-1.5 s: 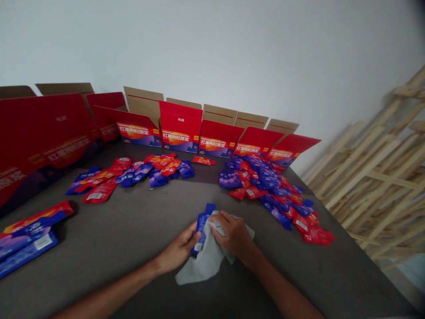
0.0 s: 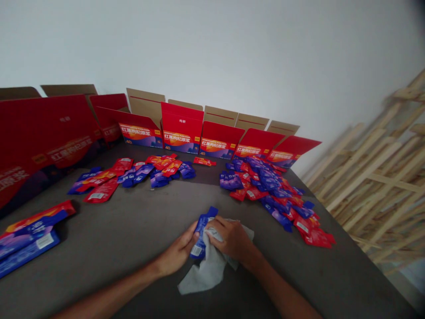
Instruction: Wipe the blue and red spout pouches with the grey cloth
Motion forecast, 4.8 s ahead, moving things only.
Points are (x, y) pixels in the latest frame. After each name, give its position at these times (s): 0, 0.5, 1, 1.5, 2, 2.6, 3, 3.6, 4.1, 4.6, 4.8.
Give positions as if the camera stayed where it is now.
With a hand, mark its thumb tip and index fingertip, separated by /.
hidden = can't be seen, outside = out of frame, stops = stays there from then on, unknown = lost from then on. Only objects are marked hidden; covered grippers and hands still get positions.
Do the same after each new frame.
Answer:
grey cloth: (209, 268) (209, 268) (211, 275) (204, 265) (203, 267) (204, 264) (202, 268) (201, 272) (207, 263) stops
blue spout pouch: (201, 231) (201, 231) (203, 227) (202, 229) (201, 232) (197, 240) (193, 233) (196, 233) (198, 238) stops
left hand: (200, 234)/(205, 218) (200, 234)/(205, 219) (200, 232)/(204, 218) (201, 232)/(208, 220) (200, 230)/(210, 220) (203, 235)/(202, 211) (196, 220)/(197, 208) (198, 226)/(203, 214) (200, 227)/(207, 214) stops
right hand: (209, 236)/(206, 229) (210, 234)/(207, 227) (204, 251)/(201, 243) (207, 235)/(204, 230) (207, 235)/(204, 229) (211, 239)/(210, 234) (201, 253)/(198, 245) (200, 255)/(196, 244) (208, 231)/(206, 225) (204, 238)/(202, 230) (205, 234)/(203, 228)

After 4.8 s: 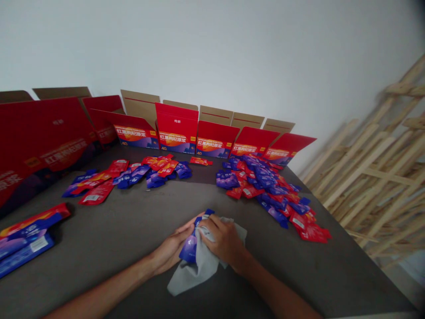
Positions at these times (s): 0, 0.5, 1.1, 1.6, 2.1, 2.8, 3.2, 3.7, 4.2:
blue spout pouch: (193, 237) (193, 232) (193, 230) (215, 185) (219, 183) (224, 179) stops
blue spout pouch: (156, 182) (156, 182) (156, 182) (156, 182) (156, 182) (156, 182) (157, 178) (166, 204) (186, 208)
left hand: (196, 226)/(204, 213) (195, 225)/(202, 213) (193, 222)/(199, 210) (212, 181)/(213, 174) unknown
right hand: (201, 233)/(199, 227) (195, 246)/(193, 237) (195, 251)/(192, 240) (197, 246)/(193, 237) (195, 248)/(193, 236) (196, 246)/(194, 237) stops

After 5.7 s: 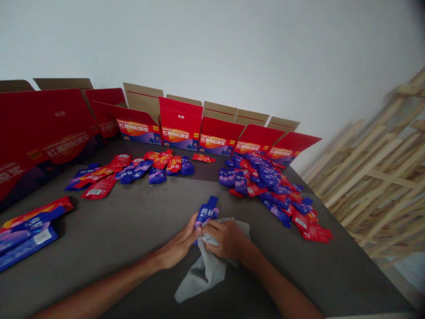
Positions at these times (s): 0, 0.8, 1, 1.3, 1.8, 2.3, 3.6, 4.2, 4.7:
grey cloth: (207, 269) (208, 271) (210, 259) (212, 258) (208, 258) (204, 270) (203, 277) (206, 262) (207, 255)
blue spout pouch: (207, 216) (206, 216) (205, 222) (204, 222) (204, 224) (206, 216) (197, 226) (198, 232) (199, 234)
left hand: (200, 227)/(205, 211) (200, 227)/(205, 210) (201, 230)/(207, 213) (201, 232)/(207, 214) (201, 234)/(205, 216) (198, 223)/(203, 212) (196, 221)/(207, 228) (196, 223)/(205, 231) (199, 225)/(206, 233)
right hand: (205, 242)/(201, 234) (205, 244)/(201, 235) (211, 227)/(208, 220) (211, 228)/(208, 221) (211, 225)/(208, 218) (202, 243)/(200, 233) (198, 251)/(196, 240) (205, 235)/(203, 228) (210, 224)/(208, 220)

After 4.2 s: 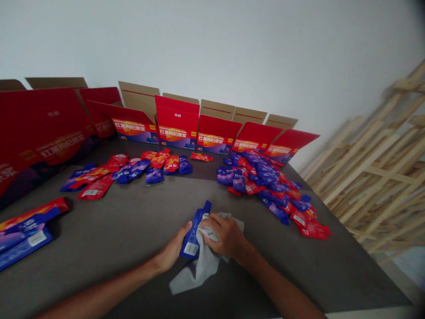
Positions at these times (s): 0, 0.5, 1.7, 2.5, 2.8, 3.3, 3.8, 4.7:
grey cloth: (204, 261) (205, 254) (201, 269) (203, 263) (205, 256) (202, 270) (199, 269) (199, 267)
blue spout pouch: (195, 231) (197, 233) (194, 229) (192, 228) (193, 229) (192, 217) (231, 167) (225, 175)
left hand: (194, 222)/(203, 230) (196, 224)/(204, 232) (194, 219)/(201, 229) (192, 218)/(197, 227) (191, 218)/(196, 227) (185, 211)/(201, 215) (238, 173)/(236, 168) (174, 176)/(173, 172)
right hand: (203, 234)/(201, 227) (208, 223)/(206, 219) (198, 248)/(195, 238) (202, 236)/(200, 229) (206, 227)/(205, 221) (198, 259)/(194, 247) (192, 262)/(189, 248) (193, 259)/(190, 246)

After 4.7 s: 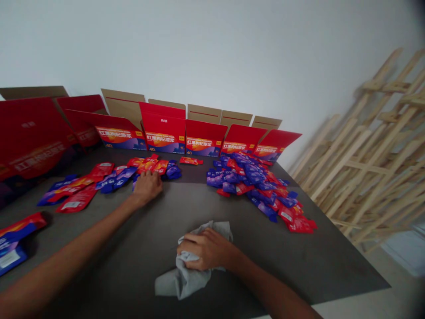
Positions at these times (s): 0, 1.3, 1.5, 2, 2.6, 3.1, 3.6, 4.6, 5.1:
grey cloth: (189, 274) (189, 268) (189, 268) (193, 261) (192, 260) (188, 278) (190, 271) (195, 281) (195, 256)
blue spout pouch: (140, 183) (159, 212) (179, 222) (179, 230) (182, 232) (185, 226) (180, 236) (182, 229) (172, 231)
left hand: (163, 182)/(162, 179) (169, 207)/(169, 203) (183, 217)/(187, 212) (184, 220)/(192, 220) (184, 225)/(191, 229) (184, 225)/(190, 231) (186, 229)/(191, 241) (184, 225)/(188, 233) (180, 220)/(184, 212)
right hand: (182, 265)/(179, 253) (187, 249)/(185, 240) (186, 250)/(183, 242) (192, 237)/(189, 230) (196, 231)/(192, 225) (185, 260)/(181, 248) (192, 241)/(187, 232) (188, 262)/(183, 248) (200, 235)/(194, 226)

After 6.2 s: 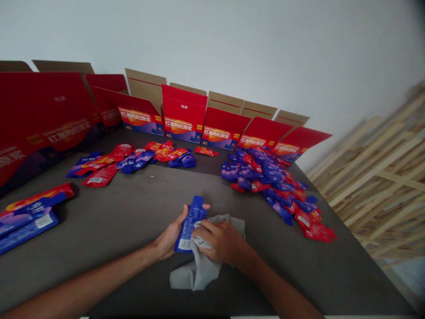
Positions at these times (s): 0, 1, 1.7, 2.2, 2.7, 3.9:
grey cloth: (203, 267) (203, 266) (199, 272) (199, 264) (201, 258) (201, 266)
blue spout pouch: (191, 226) (192, 227) (193, 227) (192, 236) (193, 233) hidden
left hand: (190, 205)/(207, 206) (193, 207)/(210, 209) (192, 207)/(210, 210) (196, 212)/(215, 218) (193, 213)/(209, 222) unknown
right hand: (197, 247)/(194, 236) (198, 244)/(195, 231) (193, 254)/(189, 240) (198, 236)/(195, 227) (203, 228)/(201, 219) (195, 247)/(191, 232)

